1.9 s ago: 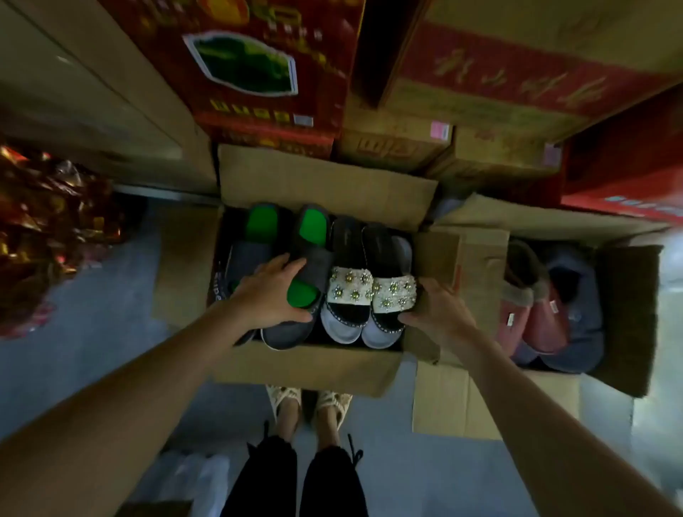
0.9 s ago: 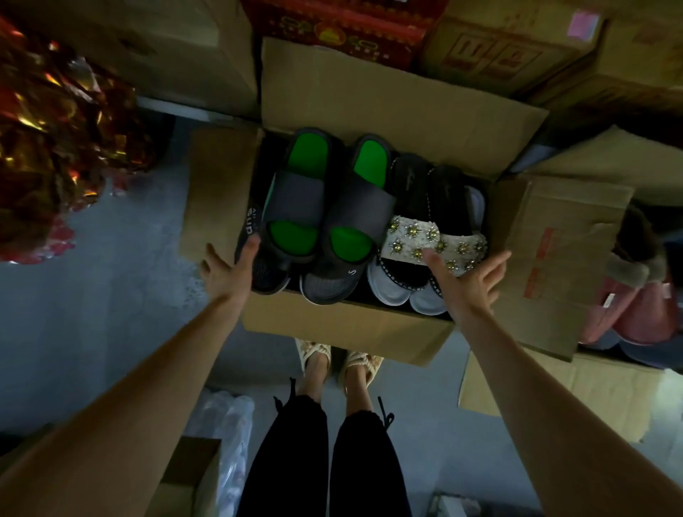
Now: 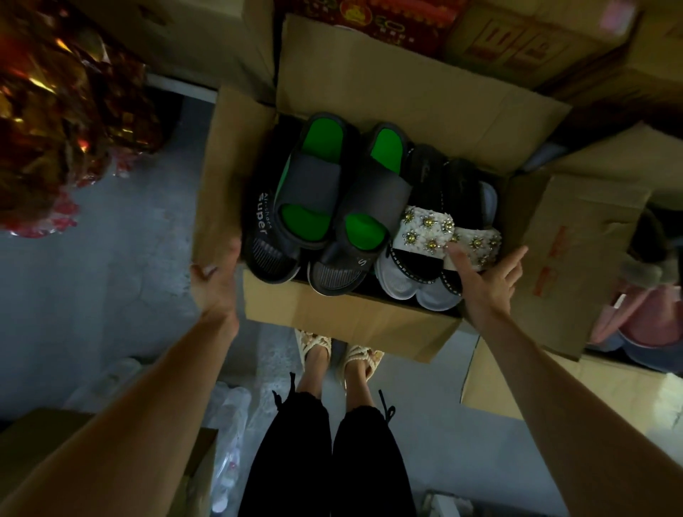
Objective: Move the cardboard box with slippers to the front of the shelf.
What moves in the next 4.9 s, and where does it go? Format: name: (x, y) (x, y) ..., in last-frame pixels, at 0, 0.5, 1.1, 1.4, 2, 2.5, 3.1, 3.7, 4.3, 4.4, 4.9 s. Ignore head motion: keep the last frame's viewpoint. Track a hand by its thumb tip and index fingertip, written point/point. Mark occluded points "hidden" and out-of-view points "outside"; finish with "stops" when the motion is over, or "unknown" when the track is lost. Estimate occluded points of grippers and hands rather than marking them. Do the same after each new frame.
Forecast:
cardboard box of slide sandals: (374, 213) (380, 214) (380, 216) (370, 233) (357, 336) outside hidden hidden hidden hidden hidden
left hand: (239, 232)/(225, 253) (269, 167)/(260, 173) (263, 161)/(249, 177) (231, 186)/(216, 198) (138, 366)/(149, 374) outside unknown
right hand: (449, 244)/(523, 243) (507, 229)/(523, 235) (523, 241)/(513, 248) (528, 266)/(521, 277) (590, 327)/(579, 321) (551, 496)/(559, 379) unknown

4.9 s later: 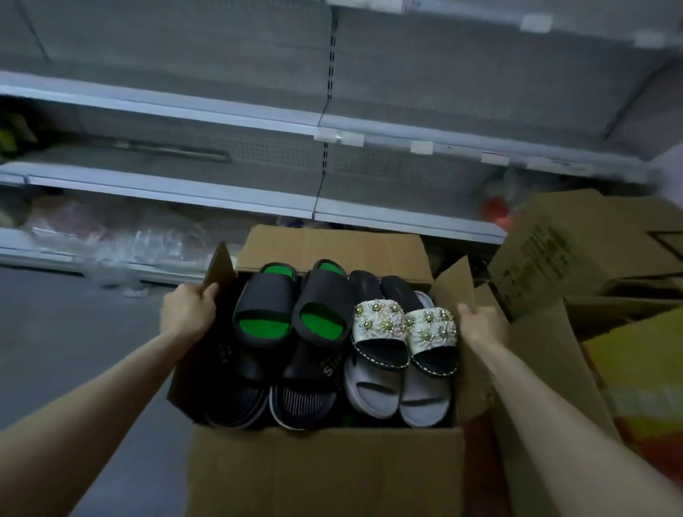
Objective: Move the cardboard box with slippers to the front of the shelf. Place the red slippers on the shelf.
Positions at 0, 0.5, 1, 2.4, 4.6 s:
cardboard box of slide sandals: (331, 354) (332, 274) (333, 280) (339, 281) hidden
left hand: (212, 281)/(208, 299) (267, 242)/(261, 254) (284, 262)/(280, 271) (321, 269)/(313, 266) unknown
right hand: (464, 302)/(467, 315) (412, 265)/(415, 278) (392, 280)/(396, 289) (376, 285)/(380, 284) unknown

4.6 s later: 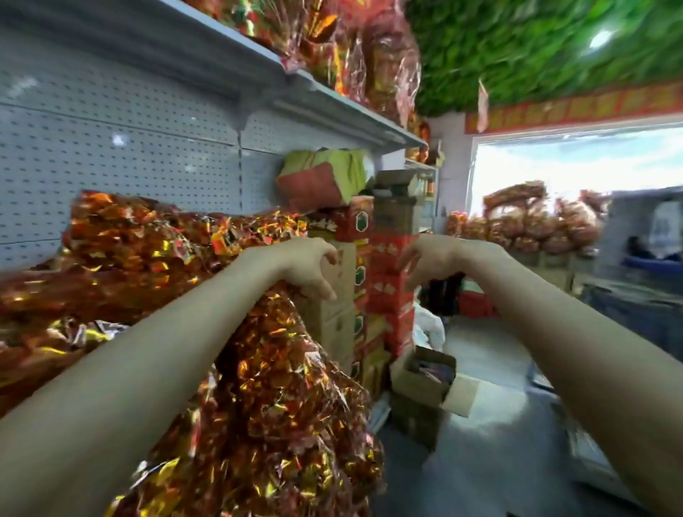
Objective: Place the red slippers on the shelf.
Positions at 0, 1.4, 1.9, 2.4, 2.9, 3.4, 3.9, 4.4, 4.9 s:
left hand: (338, 299)/(337, 261) (441, 245)/(441, 237) (416, 241)/(412, 234) (419, 267)/(409, 265) (419, 311)/(409, 314) (426, 357)/(411, 362) (424, 373)/(408, 374) (411, 372)/(409, 378) (412, 371)/(417, 379)
right hand: (400, 290)/(396, 274) (461, 243)/(459, 238) (429, 239)/(425, 235) (424, 264)/(419, 264) (424, 307)/(420, 309) (427, 345)/(422, 342) (426, 351)/(426, 352) stops

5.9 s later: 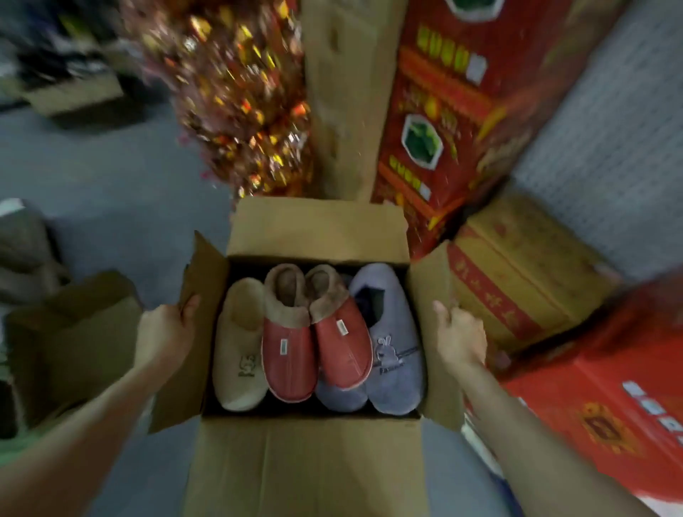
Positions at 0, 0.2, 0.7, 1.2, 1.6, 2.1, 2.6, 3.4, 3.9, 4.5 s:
cardboard box of plush slippers: (318, 341) (243, 288) (102, 174) (34, 69) outside outside outside outside outside outside
left hand: (191, 293)/(184, 324) (77, 237)/(64, 278) outside outside outside outside outside outside outside outside
right hand: (441, 298)/(444, 318) (390, 219)/(398, 246) (217, 60)/(236, 88) outside outside outside outside outside outside outside

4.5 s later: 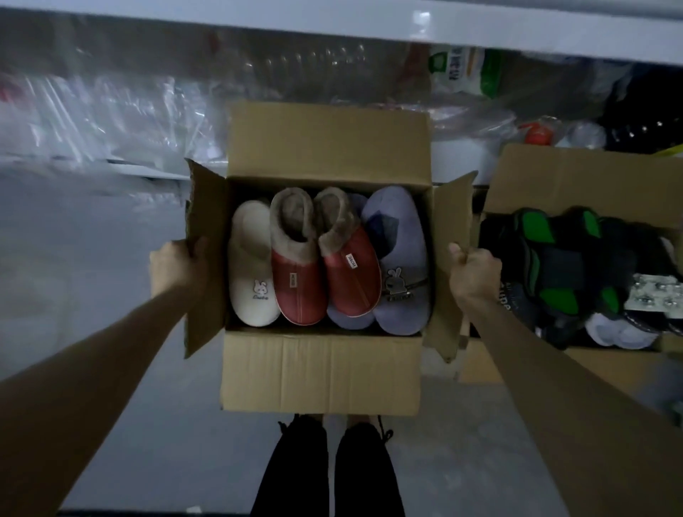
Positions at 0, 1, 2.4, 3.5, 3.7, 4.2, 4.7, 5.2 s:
cardboard box of plush slippers: (326, 259) (324, 251) (340, 252) (340, 252) (340, 252) hidden hidden hidden
red fur-lined slipper: (298, 259) (298, 259) (299, 253) outside hidden hidden hidden hidden
red fur-lined slipper: (347, 254) (347, 254) (357, 251) (657, 171) outside hidden hidden hidden
left hand: (201, 235)/(197, 263) (208, 233)/(198, 252) (312, 263)/(306, 226) outside unknown
right hand: (455, 240)/(457, 263) (441, 249)/(452, 250) (331, 244)/(332, 202) outside unknown

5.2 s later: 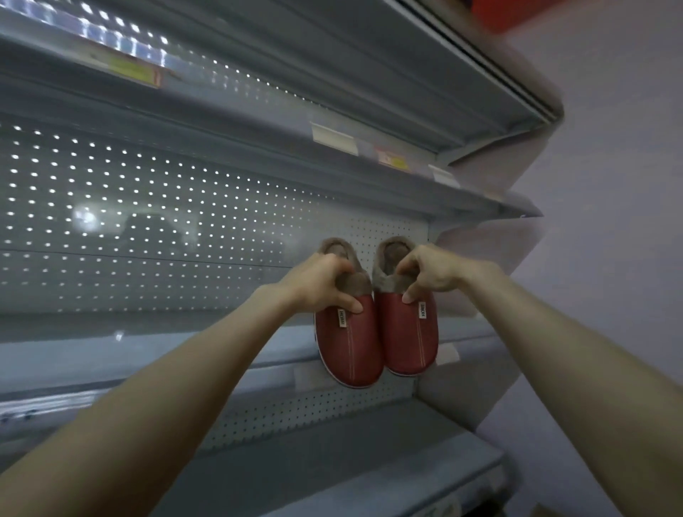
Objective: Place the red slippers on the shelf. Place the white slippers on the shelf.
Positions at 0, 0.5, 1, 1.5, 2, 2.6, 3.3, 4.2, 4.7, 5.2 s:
red fur-lined slipper: (348, 314) (392, 296) (403, 311) (407, 312) (415, 312) (424, 309) (416, 311) (416, 311) hidden hidden
red fur-lined slipper: (406, 309) (429, 293) (439, 308) (443, 309) (447, 308) (456, 307) (463, 312) (463, 312) hidden hidden
left hand: (365, 306)/(353, 281) (399, 281)/(390, 267) (401, 295)/(391, 288) (418, 308)/(394, 282) (426, 309)/(407, 283) (423, 304)/(410, 284) (347, 278)/(337, 251) (23, 432)/(65, 335) unknown
right hand: (401, 300)/(392, 272) (423, 283)/(412, 272) (430, 296)/(418, 287) (429, 305)/(415, 285) (438, 305)/(422, 288) (447, 300)/(430, 281) (375, 279)/(363, 260) (163, 380)/(162, 332) unknown

